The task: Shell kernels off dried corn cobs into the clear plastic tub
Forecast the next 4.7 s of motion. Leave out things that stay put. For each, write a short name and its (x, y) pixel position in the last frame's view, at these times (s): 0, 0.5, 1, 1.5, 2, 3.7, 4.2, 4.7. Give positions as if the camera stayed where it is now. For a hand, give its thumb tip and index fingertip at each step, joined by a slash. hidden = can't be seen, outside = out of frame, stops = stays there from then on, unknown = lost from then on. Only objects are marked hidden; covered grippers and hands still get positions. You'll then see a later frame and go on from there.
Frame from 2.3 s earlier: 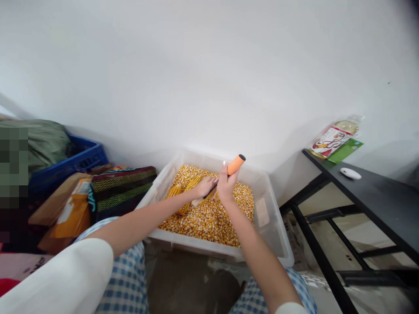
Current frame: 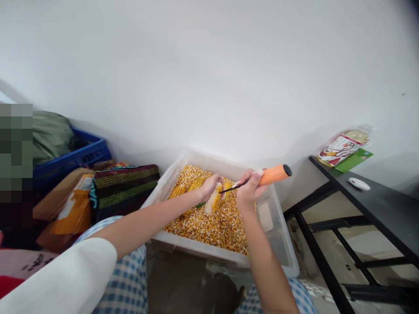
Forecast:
orange-handled screwdriver: (253, 181) (228, 214) (250, 181) (259, 178) (252, 186) (254, 176) (226, 177) (223, 173)
partly shelled corn cob: (213, 199) (214, 202) (216, 206) (213, 198) (214, 199) (213, 198) (204, 190) (201, 182)
right hand: (259, 171)/(256, 176) (207, 215)/(225, 206) (246, 173)/(246, 176) (268, 170)/(262, 174) (251, 183)/(251, 181) (261, 167)/(256, 172) (226, 171)/(226, 173) (221, 165)/(231, 156)

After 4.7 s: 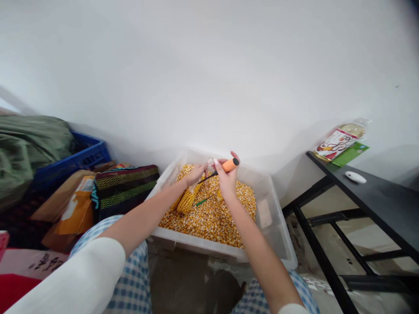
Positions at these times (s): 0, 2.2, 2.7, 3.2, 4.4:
orange-handled screwdriver: (219, 170) (208, 167) (213, 166) (212, 166) (221, 167)
partly shelled corn cob: (199, 181) hidden (194, 180) (193, 182) (198, 189)
right hand: (217, 162)/(227, 153) (211, 148)/(210, 154) (222, 146)/(222, 153) (221, 148)/(220, 155) (233, 143)/(232, 150)

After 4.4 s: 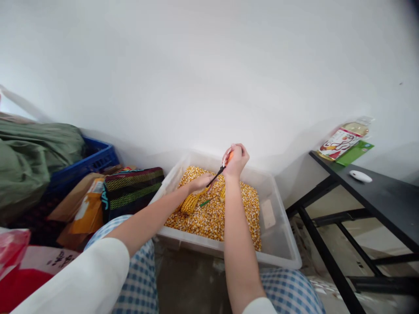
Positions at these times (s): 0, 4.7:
orange-handled screwdriver: (223, 168) (212, 178)
left hand: (219, 178)/(212, 189) (206, 169)/(207, 174)
right hand: (234, 144)/(233, 152) (219, 159)/(217, 171)

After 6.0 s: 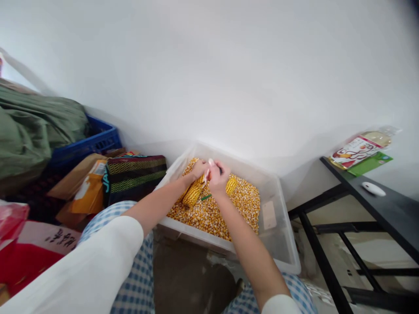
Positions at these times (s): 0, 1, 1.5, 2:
right hand: (213, 162)/(210, 175) (221, 162)/(216, 175) (217, 164)/(213, 177) (223, 159)/(218, 171)

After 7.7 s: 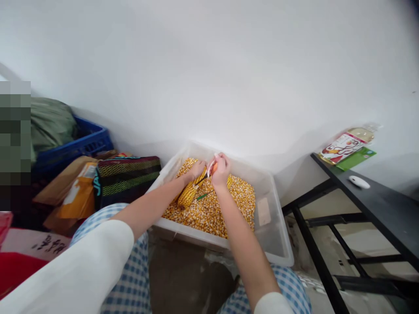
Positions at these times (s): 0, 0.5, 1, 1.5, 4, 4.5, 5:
orange-handled screwdriver: (209, 172) (215, 174) (216, 177) (216, 171) (215, 173) (198, 178) (212, 172)
right hand: (217, 155)/(215, 164) (222, 155)/(220, 163) (221, 154)/(219, 162) (228, 155)/(224, 165) (224, 157)/(221, 167) (197, 169)/(197, 182) (220, 156)/(218, 166)

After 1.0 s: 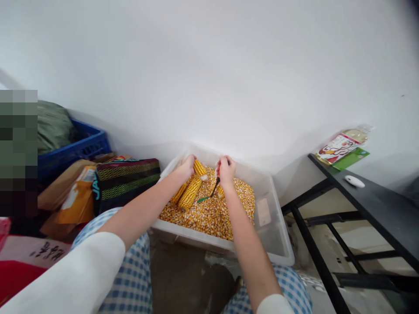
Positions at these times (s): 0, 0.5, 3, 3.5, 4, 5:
orange-handled screwdriver: (217, 179) (218, 173) (217, 175) (201, 180) (214, 174) (205, 178)
left hand: (199, 157)/(202, 159) (206, 160)/(207, 166) (205, 161)/(207, 171) (200, 162)/(200, 166) (210, 165)/(208, 172) unknown
right hand: (222, 156)/(220, 163) (230, 157)/(225, 167) (226, 159)/(223, 169) (199, 171)/(199, 184) (222, 158)/(220, 168) (206, 167)/(204, 179)

